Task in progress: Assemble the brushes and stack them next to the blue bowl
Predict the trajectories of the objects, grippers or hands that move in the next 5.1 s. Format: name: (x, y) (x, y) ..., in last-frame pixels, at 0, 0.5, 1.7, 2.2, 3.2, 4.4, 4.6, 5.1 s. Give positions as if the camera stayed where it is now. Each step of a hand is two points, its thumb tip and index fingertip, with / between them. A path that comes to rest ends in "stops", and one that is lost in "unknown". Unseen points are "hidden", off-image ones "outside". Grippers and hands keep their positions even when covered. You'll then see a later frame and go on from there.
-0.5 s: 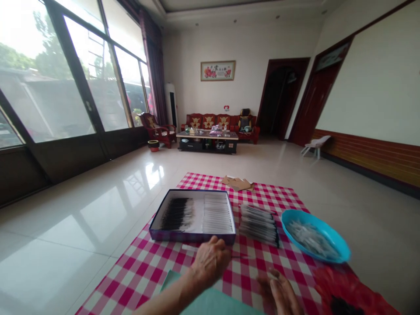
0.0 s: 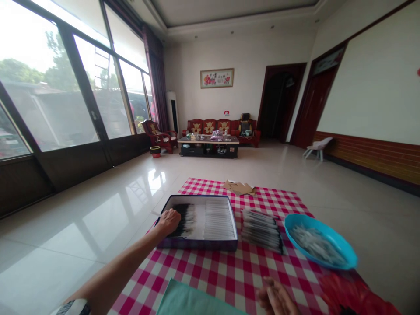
translucent pen barrel: (167, 218) (210, 258) (251, 293) (239, 308) (231, 282) (210, 207) (214, 200) (220, 199)
small clear pen cap: (156, 214) (203, 273) (267, 294) (260, 305) (316, 252) hidden hidden hidden
left hand: (180, 219)/(179, 221) (225, 239)/(230, 237) (257, 296)/(261, 304) (255, 305)/outside (242, 280)/(234, 297) (215, 209)/(217, 208) (220, 204)/(219, 203) (229, 202)/(231, 201)

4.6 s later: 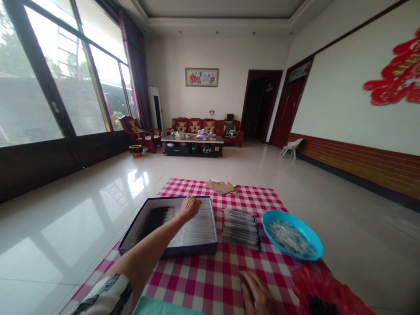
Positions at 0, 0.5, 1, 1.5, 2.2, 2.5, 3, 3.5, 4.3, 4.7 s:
translucent pen barrel: hidden (241, 245) (241, 245) (243, 260) (232, 271) (216, 278) (216, 283) (215, 283) (217, 278) (218, 277)
small black pen tip: hidden hidden hidden (259, 266) (251, 276) (241, 284) (241, 284) (240, 283) stops
small clear pen cap: hidden hidden hidden hidden hidden (196, 273) (195, 282) (194, 283) (197, 275) (197, 275)
left hand: (201, 205)/(200, 203) (210, 203)/(213, 202) (244, 255)/(246, 256) (246, 260)/(244, 262) (229, 272)/(231, 277) (230, 283)/(231, 286) (230, 285)/(230, 291) (228, 284)/(230, 288) (231, 278)/(229, 285) (231, 278)/(229, 286)
right hand: (244, 284)/(239, 272) (244, 283)/(238, 272) (252, 282)/(244, 269) (265, 279)/(263, 264) (254, 280)/(250, 274) (245, 282)/(241, 285) (244, 283)/(240, 285) (245, 283)/(241, 279) stops

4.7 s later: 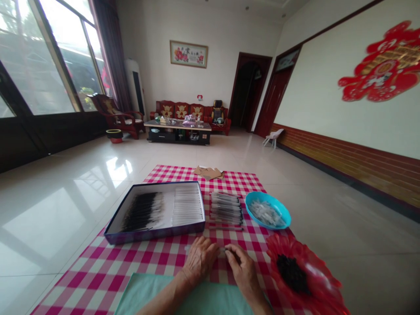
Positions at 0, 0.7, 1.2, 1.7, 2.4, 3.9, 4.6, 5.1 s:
translucent pen barrel: (205, 249) (205, 251) (205, 249) (199, 246) (199, 246) (198, 253) (178, 240) (126, 213)
small black pen tip: (225, 249) (225, 252) (225, 250) (220, 245) (249, 250) hidden hidden hidden
black ink refill: hidden hidden hidden hidden hidden (244, 249) (207, 238) (142, 207)
small clear pen cap: (187, 249) (187, 250) (187, 248) (183, 250) (183, 251) (181, 256) (160, 240) (112, 214)
left hand: (217, 249)/(215, 255) (217, 250)/(216, 255) (217, 250)/(216, 254) (212, 243)/(213, 246) (211, 242)/(212, 244) (216, 249)/(216, 253) (194, 239)/(194, 242) (146, 213)/(146, 207)
right hand: (228, 251)/(225, 248) (228, 252)/(226, 249) (228, 251)/(225, 249) (229, 252)/(225, 242) (252, 254)/(247, 251) (269, 242)/(268, 243) unknown

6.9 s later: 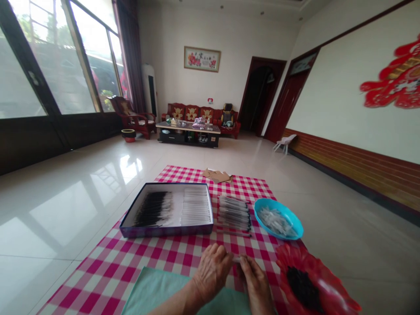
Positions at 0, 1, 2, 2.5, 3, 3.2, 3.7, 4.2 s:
translucent pen barrel: (224, 260) (226, 267) (224, 272) (223, 272) (221, 262) (216, 262) (217, 275) (214, 275)
small clear pen cap: (238, 260) (238, 262) (238, 263) (236, 264) (237, 256) (237, 269) (229, 293) (228, 281)
left hand: (231, 264)/(232, 264) (233, 266)/(231, 281) (235, 263)/(236, 281) (234, 267)/(231, 282) (229, 259)/(227, 269) (226, 265)/(226, 264) (223, 285)/(225, 282) (220, 277)/(213, 282)
right hand: (242, 259)/(238, 257) (246, 261)/(240, 254) (245, 260)/(238, 263) (242, 262)/(238, 262) (248, 256)/(239, 253) (244, 263)/(233, 268) (234, 294)/(227, 303) (238, 287)/(236, 277)

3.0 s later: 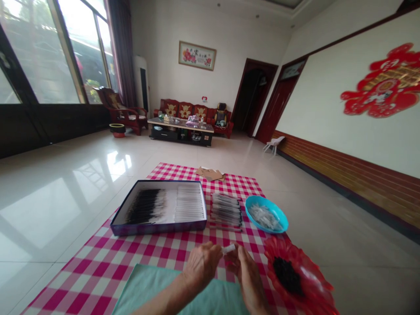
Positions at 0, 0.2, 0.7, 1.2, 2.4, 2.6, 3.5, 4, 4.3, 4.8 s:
translucent pen barrel: (214, 255) (210, 256) (210, 267) (207, 268) (205, 255) (191, 220) (194, 215) hidden hidden hidden
small clear pen cap: (229, 249) (230, 261) (222, 283) (221, 272) (223, 249) (223, 249) hidden hidden hidden hidden
translucent pen barrel: (225, 227) (225, 227) (225, 227) (225, 227) (225, 227) (225, 227) (224, 227) (212, 238) (206, 246) (211, 246)
small black pen tip: hidden hidden hidden hidden hidden hidden hidden hidden (223, 248) (232, 246)
left hand: (222, 252)/(219, 261) (219, 257)/(219, 257) (217, 276)/(219, 273) (214, 269)/(206, 274) (212, 256)/(210, 266) (198, 222)/(199, 225) (202, 218)/(203, 222) (210, 246)/(214, 246) (208, 251)/(213, 252) (207, 248)/(212, 247)
right hand: (240, 249)/(231, 246) (237, 255)/(225, 260) (226, 284)/(220, 292) (231, 277)/(228, 268) (225, 253)/(221, 245) (226, 255)/(221, 248) (229, 231)/(223, 224) (228, 241)/(221, 238) (222, 250)/(219, 244) (232, 246)/(229, 245)

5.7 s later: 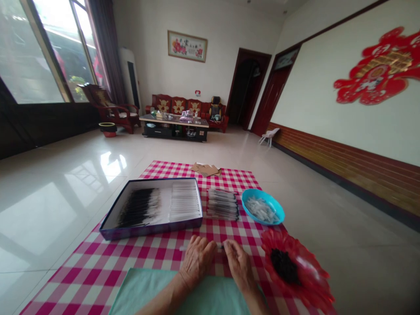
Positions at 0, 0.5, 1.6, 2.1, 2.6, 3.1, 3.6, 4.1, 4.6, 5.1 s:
translucent pen barrel: (201, 247) (199, 247) (199, 251) (198, 250) (201, 254) (193, 253) (191, 252) (123, 208) (165, 217) (208, 237)
small black pen tip: (222, 245) (220, 248) (236, 239) (266, 236) hidden hidden hidden hidden hidden hidden
black ink refill: hidden hidden hidden hidden hidden (237, 247) (226, 247) (143, 202) hidden hidden
left hand: (213, 248)/(214, 251) (216, 250)/(214, 253) (213, 247)/(214, 250) (214, 247)/(214, 251) (216, 251)/(220, 247) (214, 250)/(220, 245) (217, 252)/(215, 255) (152, 201)/(151, 195) (178, 211)/(184, 211) (194, 224)/(191, 223)
right hand: (225, 244)/(222, 244) (223, 250)/(222, 248) (241, 244)/(237, 239) (268, 243)/(264, 238) (225, 248)/(222, 248) (260, 241)/(257, 240) unknown

